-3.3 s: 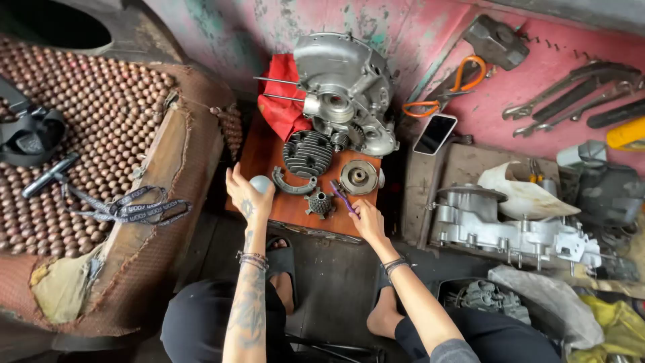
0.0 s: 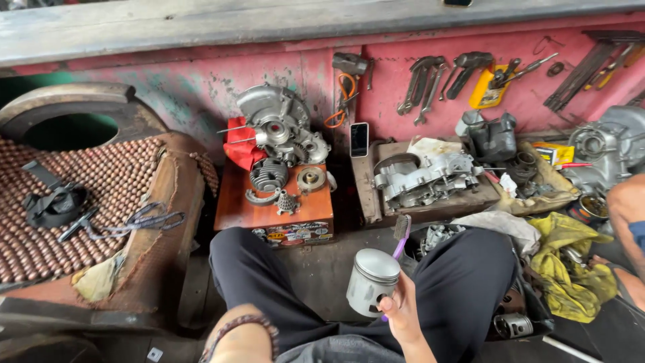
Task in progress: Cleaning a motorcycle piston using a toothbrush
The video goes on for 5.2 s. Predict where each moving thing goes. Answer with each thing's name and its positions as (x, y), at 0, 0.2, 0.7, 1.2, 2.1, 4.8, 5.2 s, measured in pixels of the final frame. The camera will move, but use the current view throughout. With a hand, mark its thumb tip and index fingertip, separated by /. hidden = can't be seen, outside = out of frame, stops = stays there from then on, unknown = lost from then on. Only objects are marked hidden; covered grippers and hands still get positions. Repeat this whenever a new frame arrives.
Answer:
silver metal piston: (372, 282) (372, 279) (332, 260) (334, 262) (316, 262) hidden (315, 293)
purple toothbrush: (399, 252) (400, 246) (378, 232) (384, 204) (355, 189) hidden (332, 281)
left hand: (225, 340)/(257, 326) (320, 307)/(311, 244) (325, 263)/(332, 223) (357, 282)/(332, 228) (349, 282)/(313, 221) unknown
right hand: (382, 300)/(378, 263) (381, 303)/(376, 258) (379, 246)/(364, 234) (385, 208)/(382, 201) (340, 197)/(358, 191) (387, 170)/(407, 158) (381, 176)/(396, 161)

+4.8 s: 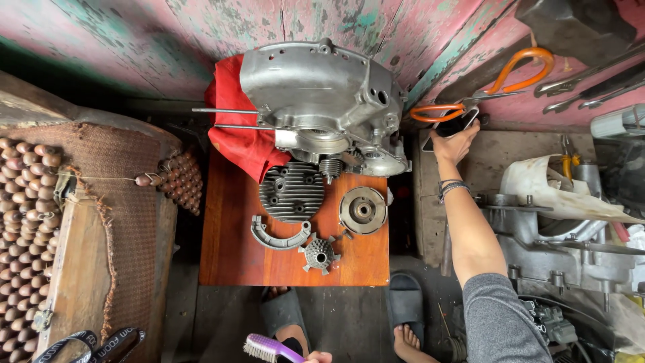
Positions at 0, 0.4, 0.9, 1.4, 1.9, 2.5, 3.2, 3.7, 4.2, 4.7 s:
right hand: (432, 130)/(476, 118) (430, 158)/(470, 138) outside unknown

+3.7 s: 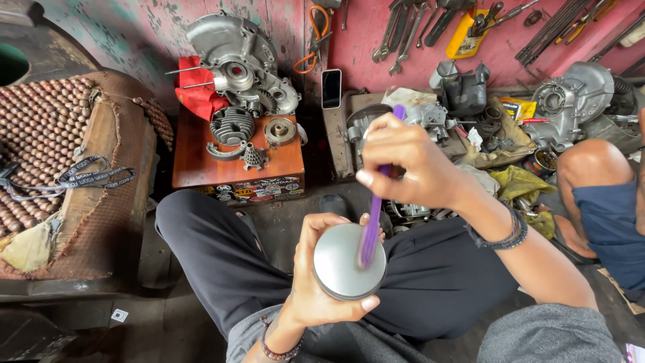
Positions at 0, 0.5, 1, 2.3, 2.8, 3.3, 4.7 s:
purple toothbrush: (382, 187) (383, 207) (383, 200) (374, 190) (373, 214) (379, 211) (384, 206)
right hand: (362, 181)/(381, 185) (364, 197)/(379, 199) (364, 189)/(380, 191) (351, 193)/(374, 188) (351, 210)/(372, 203) (358, 209)/(376, 203) (361, 205)/(381, 201)

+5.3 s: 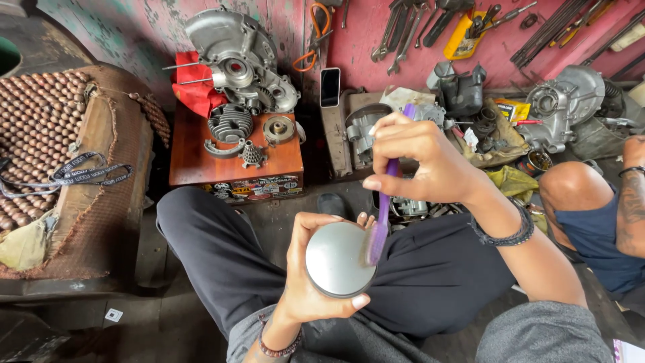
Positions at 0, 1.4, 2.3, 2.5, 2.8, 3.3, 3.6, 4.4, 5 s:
silver metal piston: (341, 260) (316, 92) (314, 105) (313, 106) (310, 112) (309, 112) (311, 111) (319, 113) (320, 115)
purple toothbrush: (389, 185) (351, 70) (356, 69) (357, 68) (348, 74) (359, 71) (352, 80) (349, 86) (368, 66)
left hand: (363, 293)/(334, 222) (334, 113)/(313, 67) (332, 123)/(314, 79) (334, 123)/(320, 83) (329, 129)/(314, 88) (328, 130)/(315, 86) (330, 128)/(317, 88) (336, 131)/(324, 88) (336, 135)/(325, 92)
right hand: (368, 186)/(388, 184) (348, 49)/(351, 68) (334, 68)/(357, 73) (337, 64)/(359, 72) (326, 72)/(350, 75) (337, 68)/(359, 75) (332, 77)/(354, 81) (329, 85)/(352, 86) (342, 69)/(365, 74)

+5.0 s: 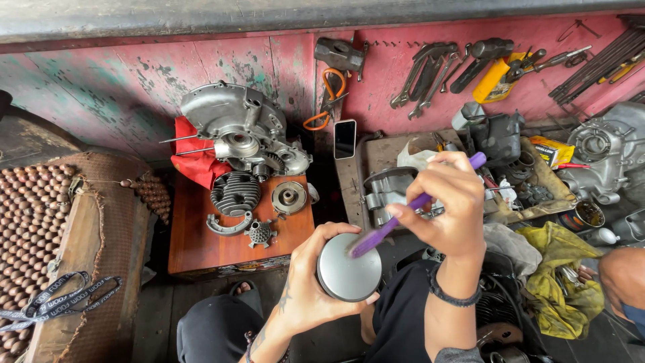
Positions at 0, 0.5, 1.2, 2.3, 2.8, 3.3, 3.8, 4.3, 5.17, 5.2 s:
silver metal piston: (349, 267) (350, 269) (351, 270) (347, 267) (361, 307) outside outside outside outside outside
purple toothbrush: (415, 205) (392, 228) (405, 209) (383, 226) (383, 258) (381, 329) outside outside outside outside
left hand: (372, 297)/(355, 232) (373, 297)/(358, 232) (373, 297)/(361, 235) (371, 288)/(357, 232) (383, 337)/(368, 268) outside/(326, 328) outside outside outside outside
right hand: (379, 210)/(410, 211) (360, 233)/(394, 227) (375, 211)/(404, 213) (356, 230)/(387, 225) (359, 259)/(384, 252) (368, 323)/(391, 322) outside outside outside outside

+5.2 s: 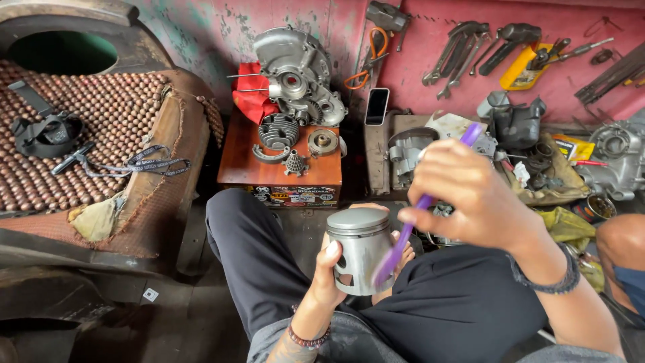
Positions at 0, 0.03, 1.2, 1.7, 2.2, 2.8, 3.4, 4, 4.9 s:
silver metal piston: (361, 250) (359, 250) (350, 287) hidden hidden (403, 239) (386, 202) (395, 213) (379, 207)
purple toothbrush: (423, 206) (430, 197) (547, 224) (554, 247) (555, 244) (479, 168) (431, 181) (455, 178) (445, 184)
left hand: (338, 247)/(380, 211) (337, 248)/(379, 211) (388, 282)/(403, 242) unknown
right hand: (399, 215)/(417, 205) (402, 209)/(423, 198) (594, 261)/(642, 298) (630, 297)/outside (629, 288)/outside (533, 178)/(463, 167) (442, 180)/(431, 175) (449, 168)/(455, 175) (434, 177)/(444, 187)

